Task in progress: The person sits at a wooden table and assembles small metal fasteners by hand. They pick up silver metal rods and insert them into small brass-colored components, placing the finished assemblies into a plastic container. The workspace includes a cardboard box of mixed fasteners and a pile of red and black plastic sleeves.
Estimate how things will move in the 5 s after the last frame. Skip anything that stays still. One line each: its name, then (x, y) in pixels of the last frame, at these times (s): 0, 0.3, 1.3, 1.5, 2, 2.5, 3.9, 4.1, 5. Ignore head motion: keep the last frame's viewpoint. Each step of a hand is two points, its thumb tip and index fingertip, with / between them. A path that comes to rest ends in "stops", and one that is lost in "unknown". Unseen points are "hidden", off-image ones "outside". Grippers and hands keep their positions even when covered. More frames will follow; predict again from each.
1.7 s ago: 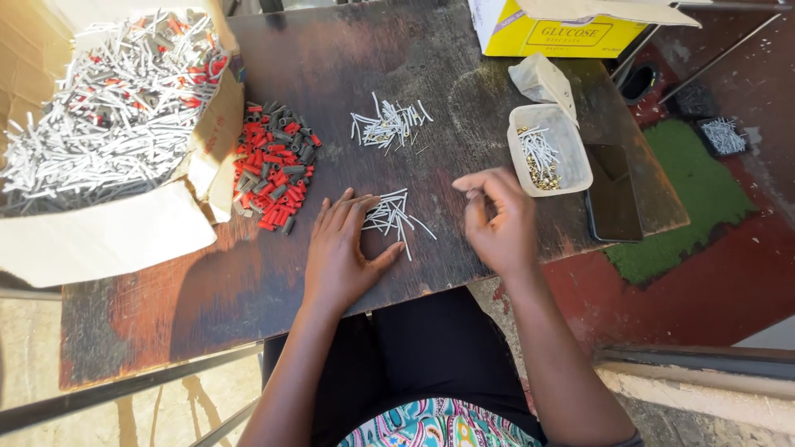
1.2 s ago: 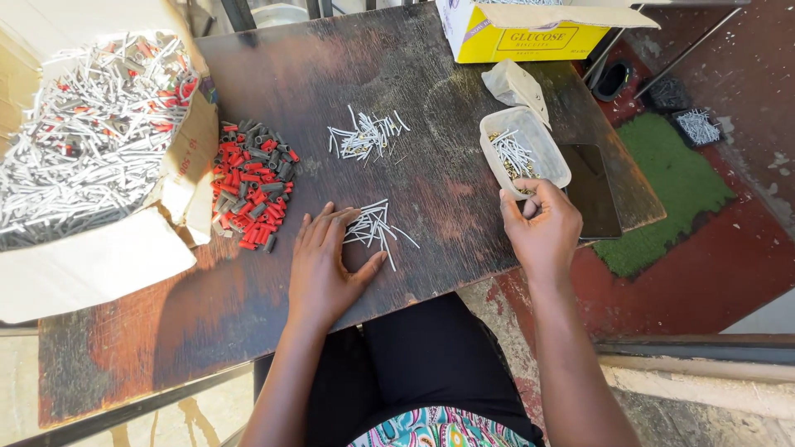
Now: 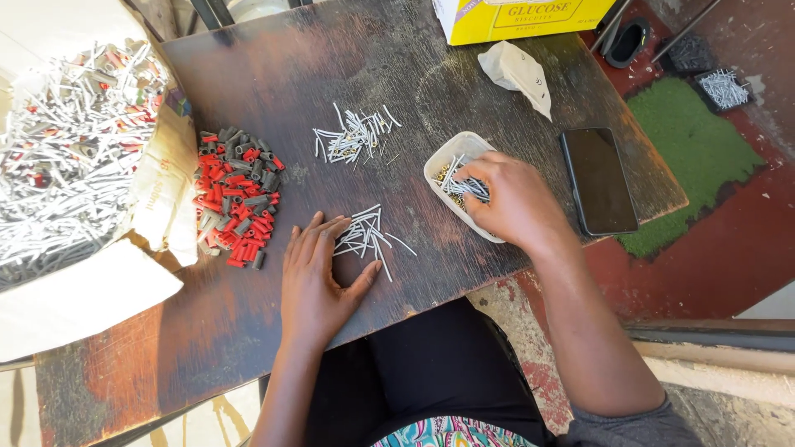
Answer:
handful of silver-white rods: (462, 183) (460, 180) (356, 234) (342, 248) (303, 257) (348, 292) (441, 192) (443, 171) hidden
left hand: (379, 265)/(350, 224) (379, 265)/(350, 223) (331, 217)/(360, 191) (312, 229)/(329, 212) (277, 216)/(292, 225) (323, 255)/(326, 261) (416, 158)/(439, 132) (413, 143)/(436, 130) unknown
right hand: (469, 200)/(461, 182) (469, 196)/(462, 182) (363, 243)/(353, 221) (376, 227)/(362, 207) (375, 278)/(367, 251) (475, 200)/(476, 182) (452, 157)/(449, 132) (494, 112)/(490, 87) (555, 142)/(552, 135)

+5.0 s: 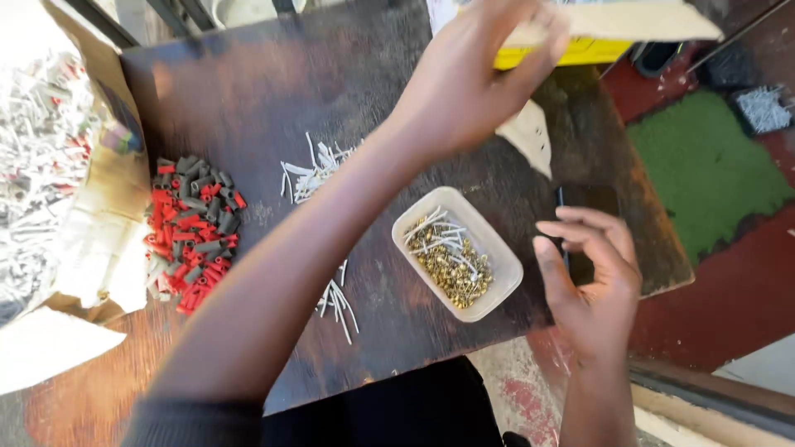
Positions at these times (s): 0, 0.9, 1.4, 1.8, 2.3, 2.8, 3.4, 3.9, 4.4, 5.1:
small bunch of silver-white rods: (445, 238) (445, 238) (469, 238) (468, 243) (384, 207) (368, 244) (368, 257) (374, 262) (355, 263) (280, 276)
right hand: (541, 238)/(539, 229) (462, 256)/(463, 252) (466, 254)/(472, 255) (471, 258)/(474, 258) (466, 259)/(460, 251) (458, 259)/(456, 256) (457, 255)/(440, 232) (433, 263)/(429, 245) (424, 266)/(426, 259) (431, 264)/(426, 260)

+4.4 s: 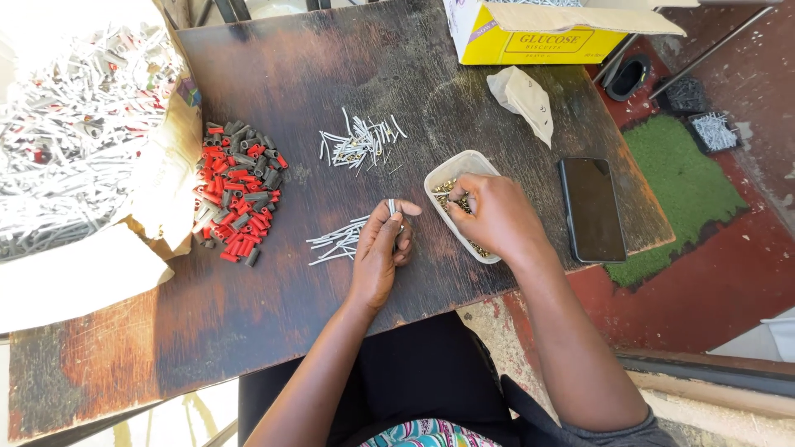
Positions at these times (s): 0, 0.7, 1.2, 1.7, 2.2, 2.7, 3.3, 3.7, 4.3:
small bunch of silver-white rods: (393, 210) (329, 213) (286, 226) (296, 228) (308, 220) (306, 231) (309, 235) stops
few silver-white rods: hidden (478, 196) (488, 184) (465, 189) (460, 186) (508, 173) (495, 194) (487, 208) (499, 205)
left hand: (399, 216)/(416, 210) (330, 202)/(349, 215) (278, 203)/(288, 224) (281, 193)/(311, 208) (296, 193)/(324, 212) (300, 197)/(323, 216) (304, 201)/(325, 220) stops
right hand: (457, 208)/(457, 204) (462, 208)/(457, 206) (468, 191)/(465, 189) (450, 200)/(448, 194) (450, 201)/(454, 193) (510, 163)/(497, 159) (497, 229)/(497, 230) (482, 218)/(481, 219) (485, 210)/(480, 209)

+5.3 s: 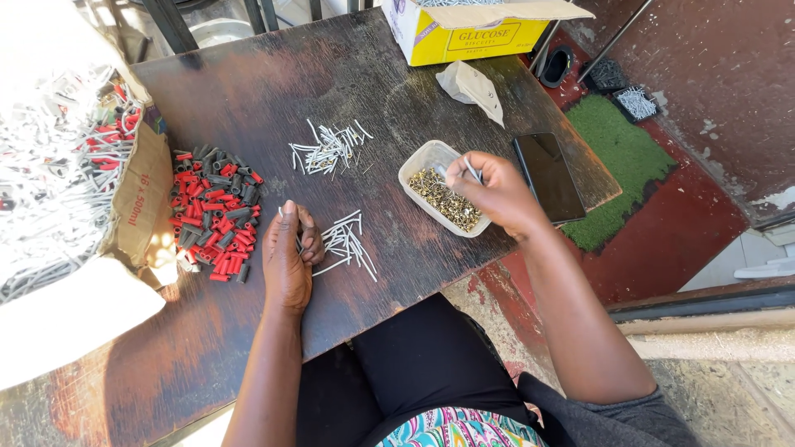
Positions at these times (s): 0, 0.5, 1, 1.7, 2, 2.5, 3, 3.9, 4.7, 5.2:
few silver-white rods: (472, 170) (477, 165) (447, 181) (489, 156) (475, 157) (464, 192) (459, 189) (454, 190) (456, 188) (480, 173)
right hand: (454, 181)/(446, 174) (455, 171)/(449, 171) (449, 192)/(449, 186) (498, 139)/(478, 139) (463, 155)/(453, 169) (455, 193)/(457, 195) (463, 196)/(457, 190) (453, 195)/(454, 190) (455, 195)/(456, 193) (467, 179)/(461, 172)

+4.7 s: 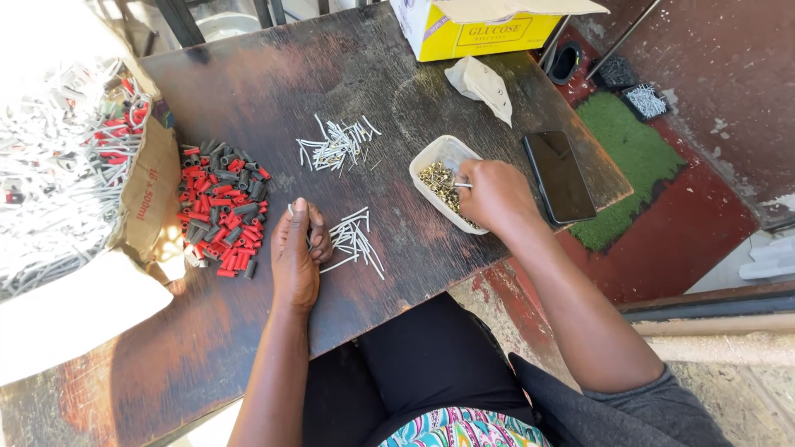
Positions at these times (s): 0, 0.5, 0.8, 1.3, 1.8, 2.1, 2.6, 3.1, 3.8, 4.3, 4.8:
small bunch of silver-white rods: (307, 232) (310, 237) (312, 230) (316, 221) (316, 224) (315, 225) (303, 226) (288, 257) (289, 272) (256, 247) (264, 197)
few silver-white rods: (463, 185) (489, 169) (497, 165) (501, 168) (499, 171) (518, 152) (526, 155) (458, 209) hidden hidden hidden
left hand: (299, 201)/(318, 219) (301, 207)/(320, 225) (307, 205)/(320, 224) (308, 200)/(323, 219) (310, 202)/(322, 220) (310, 203)/(323, 221) (287, 202)/(310, 230) (259, 239)/(276, 227) (267, 253)/(284, 242) (227, 224)/(264, 222) (239, 169)/(274, 181)
right hand: (463, 193)/(464, 190) (476, 175)/(470, 169) (477, 171)/(482, 170) (479, 178)/(479, 171) (473, 174)/(471, 168) (519, 152)/(511, 147) (528, 147)/(514, 150) (460, 198)/(436, 194) (373, 219)/(354, 207) (398, 165)/(376, 155) (361, 187)/(343, 171)

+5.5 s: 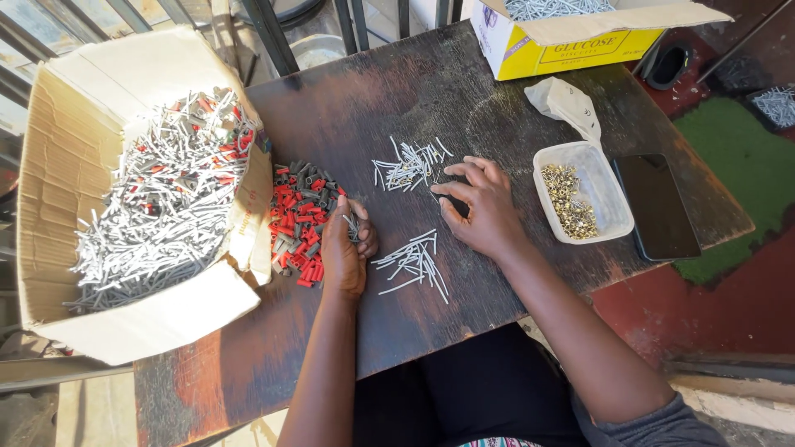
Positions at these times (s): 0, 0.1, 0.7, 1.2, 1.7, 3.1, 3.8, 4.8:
single silver-white rod: hidden hidden hidden hidden hidden hidden (424, 201) (419, 218)
right hand: (447, 203)/(437, 193) (451, 200)/(441, 191) (457, 193)/(451, 178) (434, 215)/(423, 203) (451, 194)/(446, 179) (449, 193)/(436, 179) (443, 206)/(430, 196) (437, 200)/(428, 188)

